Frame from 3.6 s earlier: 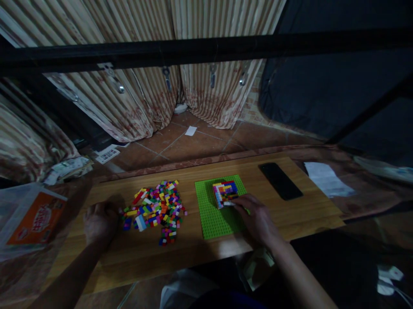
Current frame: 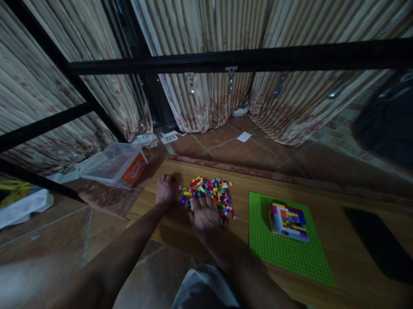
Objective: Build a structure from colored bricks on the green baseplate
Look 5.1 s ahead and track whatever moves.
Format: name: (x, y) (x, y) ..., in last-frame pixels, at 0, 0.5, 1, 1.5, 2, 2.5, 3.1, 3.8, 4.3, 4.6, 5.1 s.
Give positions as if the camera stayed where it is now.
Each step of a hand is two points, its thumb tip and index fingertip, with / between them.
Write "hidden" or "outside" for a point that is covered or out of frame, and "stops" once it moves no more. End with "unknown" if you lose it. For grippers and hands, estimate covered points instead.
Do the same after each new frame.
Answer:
long light blue brick: (192, 204) (211, 204) (233, 223) (249, 241) (276, 242) (312, 248) (306, 244) (307, 232) (305, 234) (300, 231) (301, 232)
small white brick: hidden hidden (228, 218) (250, 233) (239, 214) (236, 209) hidden hidden hidden hidden hidden
left hand: (172, 183)/(175, 180) (170, 180)/(172, 176) (237, 226)/(239, 225) (252, 239)/(246, 246) (241, 219)/(238, 224) (237, 214)/(233, 208) (300, 247)/(299, 245) (287, 231)/(295, 225) (289, 233)/(296, 223) (294, 235)/(299, 227) (297, 231)/(296, 233)
right hand: (189, 212)/(192, 204) (214, 211)/(211, 202) (238, 232)/(235, 221) (257, 246)/(252, 245) (279, 247)/(271, 247) (320, 255)/(311, 248) (326, 247)/(315, 250) (331, 241)/(322, 237) (327, 243)/(318, 239) (317, 238)/(309, 236) (314, 237)/(307, 235)

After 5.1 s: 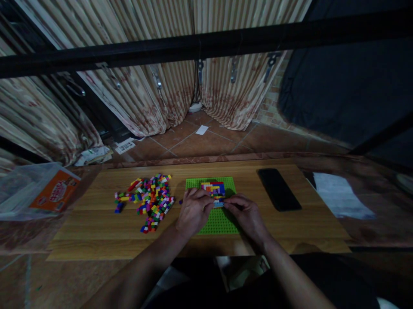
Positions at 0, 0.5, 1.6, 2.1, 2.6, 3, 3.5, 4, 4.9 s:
yellow brick: hidden hidden hidden hidden hidden (124, 200) (125, 198) (189, 196) hidden
left hand: (214, 204)/(215, 205) (213, 206)/(216, 206) (121, 213)/(121, 208) (137, 213)/(141, 210) (136, 215)/(142, 208) (120, 204)/(126, 197) (123, 202)/(124, 200) (184, 199)/(190, 196) (224, 199)/(224, 202)
right hand: (225, 204)/(223, 204) (226, 207)/(223, 202) (238, 210)/(238, 206) (237, 211)/(237, 207) (236, 212)/(236, 208) (236, 211)/(235, 207) (235, 209)/(232, 206) (235, 207)/(231, 206) (234, 201)/(231, 202)

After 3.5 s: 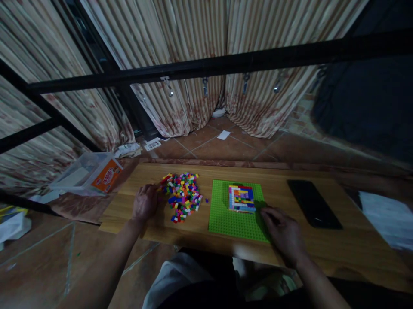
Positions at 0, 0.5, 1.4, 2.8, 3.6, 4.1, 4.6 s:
yellow brick: (159, 188) (219, 194) hidden (255, 198) stops
left hand: (158, 192)/(158, 190) (215, 196)/(220, 194) (253, 203)/(252, 205) (221, 195)/(226, 195) (209, 207)/(214, 209) (222, 204)/(222, 185) (241, 218)/(241, 182)
right hand: (263, 214)/(260, 212) (264, 212)/(259, 211) (264, 206)/(259, 207) (256, 199)/(259, 209) stops

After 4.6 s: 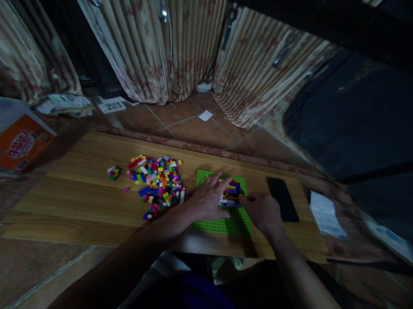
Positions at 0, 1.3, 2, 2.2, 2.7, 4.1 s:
left hand: (227, 217)/(233, 178) (224, 207)/(231, 178) stops

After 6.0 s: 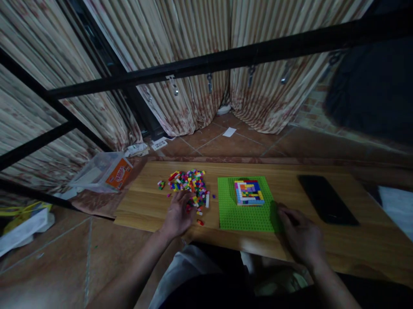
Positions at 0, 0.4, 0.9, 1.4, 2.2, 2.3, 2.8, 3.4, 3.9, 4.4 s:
red brick: (200, 222) (199, 223) (226, 209) (244, 224) (251, 201) (244, 198) (242, 198) (239, 199) (245, 198) (242, 196)
left hand: (195, 206)/(198, 197) (200, 225)/(204, 225) (223, 213)/(227, 214) (241, 228)/(246, 223) (222, 217)/(227, 218) (222, 218)/(227, 218) (222, 218)/(226, 219) (237, 202)/(240, 203) (244, 200)/(246, 200) (243, 200)/(244, 196)
right hand: (280, 213)/(278, 211) (280, 215)/(278, 211) (281, 215)/(275, 210) (249, 231)/(244, 225) (257, 205)/(253, 202) (252, 204)/(248, 201) (248, 200)/(245, 199) (260, 204)/(256, 198) (275, 214)/(271, 209) (257, 192)/(262, 188)

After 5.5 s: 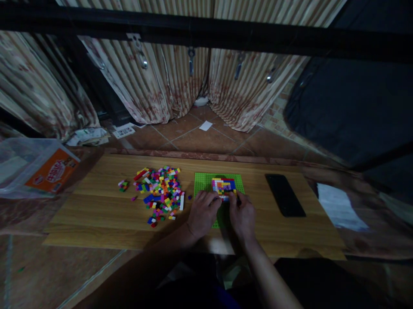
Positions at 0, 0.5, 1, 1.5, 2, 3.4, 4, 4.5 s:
left hand: (220, 204)/(222, 205) (208, 214)/(214, 205) (153, 231)/(150, 229) (159, 225)/(162, 223) (215, 204)/(219, 201) (214, 199)/(219, 195) (215, 195)/(213, 186) (215, 196)/(212, 184)
right hand: (232, 193)/(232, 192) (233, 198)/(234, 194) (235, 201)/(234, 196) (234, 200)/(234, 196) (235, 198)/(232, 194) (234, 198)/(231, 194) (237, 198)/(232, 194) (239, 199)/(231, 194)

